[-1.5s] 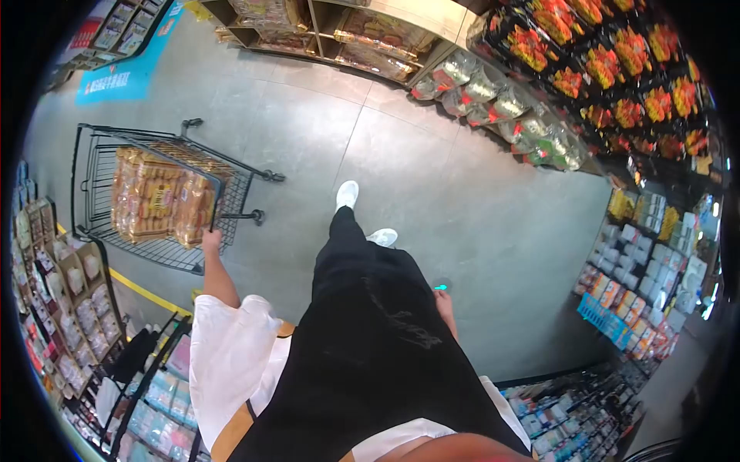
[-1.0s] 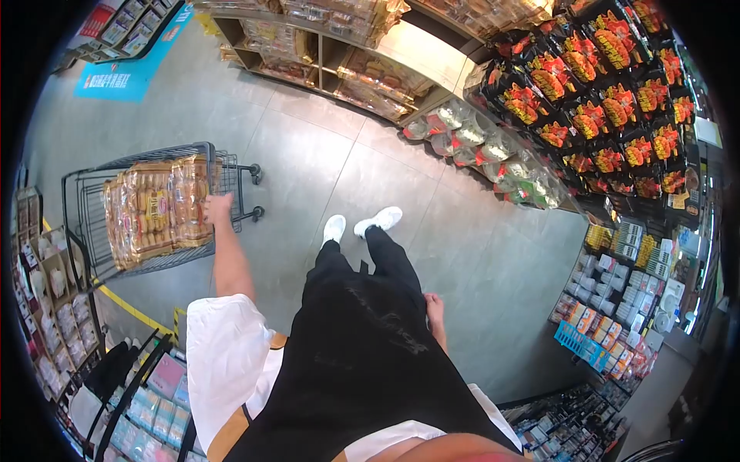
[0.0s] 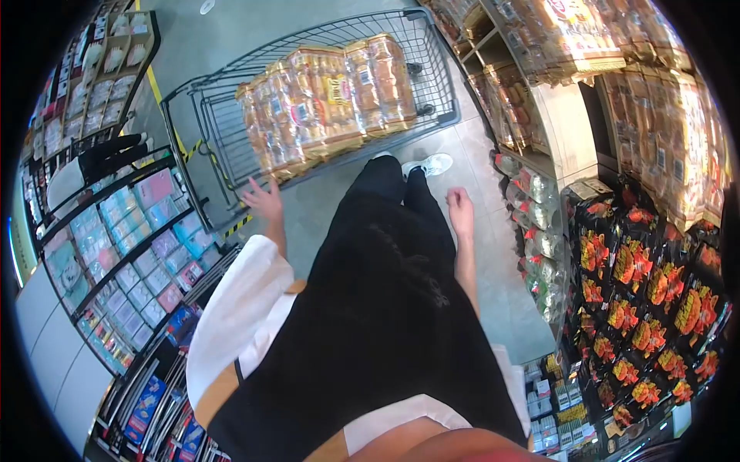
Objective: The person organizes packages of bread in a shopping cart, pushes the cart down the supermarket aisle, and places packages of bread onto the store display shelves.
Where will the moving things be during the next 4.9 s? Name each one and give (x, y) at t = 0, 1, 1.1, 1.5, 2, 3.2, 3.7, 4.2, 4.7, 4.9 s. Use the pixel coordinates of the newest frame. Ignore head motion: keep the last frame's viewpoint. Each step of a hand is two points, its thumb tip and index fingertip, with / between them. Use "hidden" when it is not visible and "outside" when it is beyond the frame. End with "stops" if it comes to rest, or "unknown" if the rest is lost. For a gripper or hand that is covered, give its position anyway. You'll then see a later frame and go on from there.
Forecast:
gold package of bread rolls: (391, 81) (382, 119) (428, 127) (580, 153) (593, 139) (575, 130) stops
gold package of bread rolls: (364, 88) (403, 82) (403, 82) (403, 82) (403, 82) (403, 82) (403, 82) (403, 82) (401, 93) (402, 91)
left hand: (272, 181)/(247, 185) (334, 102)/(345, 96) (385, 95)/(409, 91) (572, 132)/(573, 145) (565, 115)/(564, 128) (416, 145)/(412, 148) (374, 157)/(376, 153) (372, 137)/(377, 138) (323, 157)/(330, 154) (319, 161)/(325, 159)
right hand: (451, 195)/(451, 194) (400, 91)/(401, 108) (476, 120)/(468, 141) (628, 174)/(618, 174) (598, 151)/(595, 153) (554, 111)/(558, 94) (539, 138)/(539, 133) (450, 126)/(448, 126) (407, 126)/(414, 123) (409, 125)/(413, 122)

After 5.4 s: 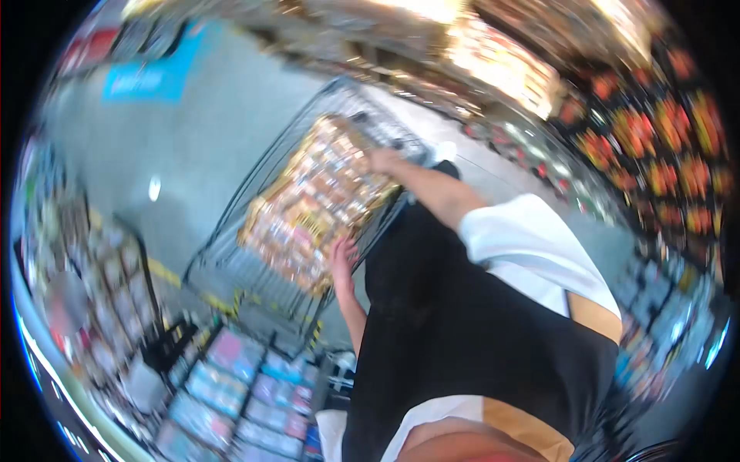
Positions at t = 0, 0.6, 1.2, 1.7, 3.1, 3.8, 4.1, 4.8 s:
gold package of bread rolls: (349, 152) (353, 149) (347, 171) (491, 138) (508, 62) (512, 54) (510, 61) (510, 61)
left hand: (342, 243)/(344, 238) (343, 248)/(346, 243) (326, 211)/(334, 201) (431, 141)/(447, 131) (473, 73)/(472, 79) (352, 208)/(353, 208) (357, 229)/(356, 228) (368, 175)/(366, 182)
right hand: (367, 170)/(373, 165) (378, 172)/(381, 172) (357, 170)/(358, 182) (535, 124)/(522, 127) (532, 101)/(531, 102) (464, 54)/(470, 26) (461, 61)/(461, 35) (506, 198)/(507, 191)

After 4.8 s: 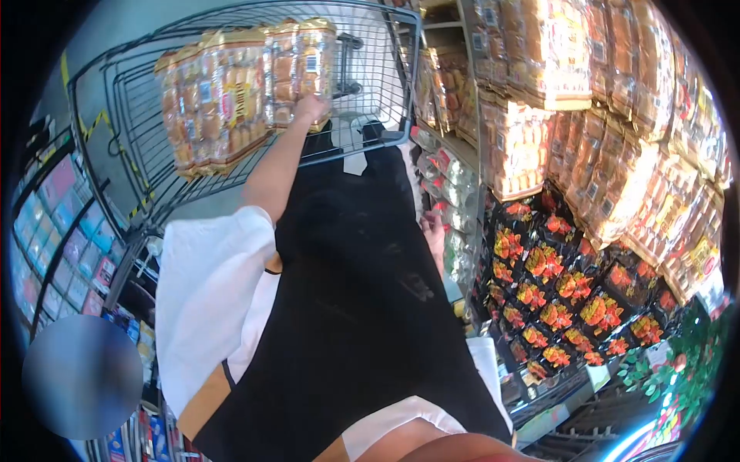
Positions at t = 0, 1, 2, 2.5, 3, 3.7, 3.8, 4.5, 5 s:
gold package of bread rolls: (313, 72) (379, 112) (532, 157) (528, 156) (528, 156) (528, 156) (528, 156) (528, 156) hidden
gold package of bread rolls: (281, 75) (281, 75) (281, 75) (281, 75) (281, 75) (288, 70) (291, 71) (409, 113) (567, 192)
left hand: (330, 100)/(318, 103) (424, 144)/(419, 164) (522, 168)/(512, 162) (526, 150)/(519, 143) (300, 109)/(303, 107) (303, 107)/(294, 111) (301, 106)/(294, 110) (413, 138)/(411, 152) (539, 248)/(534, 247)
right hand: (424, 219)/(427, 214) (452, 175)/(441, 166) (534, 226)/(549, 228) (520, 197)/(537, 196) (496, 162)/(509, 157) (454, 216)/(451, 214) (438, 233)/(435, 232) (476, 184)/(464, 166) (561, 260)/(570, 257)

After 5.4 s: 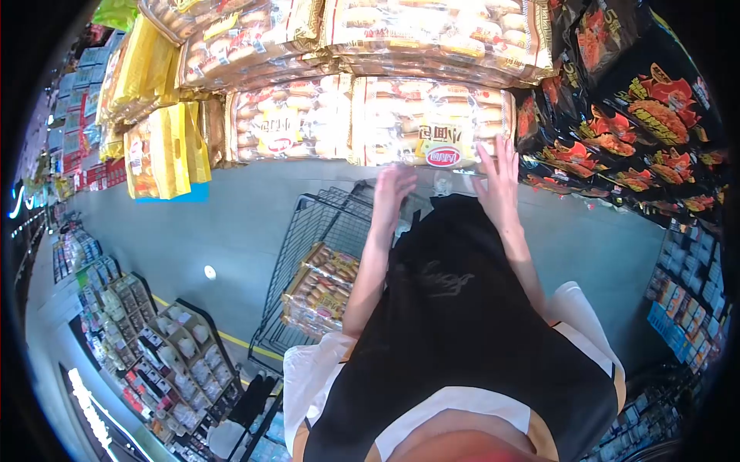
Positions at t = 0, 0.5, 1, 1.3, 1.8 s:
left hand: (398, 167)/(405, 165) (379, 172)/(389, 169) (361, 231)/(367, 225) (357, 253)/(364, 247) (339, 292)/(344, 285)
right hand: (479, 178)/(482, 145) (464, 160)/(456, 127) (479, 413)/(276, 442) outside (312, 412)/(289, 398)

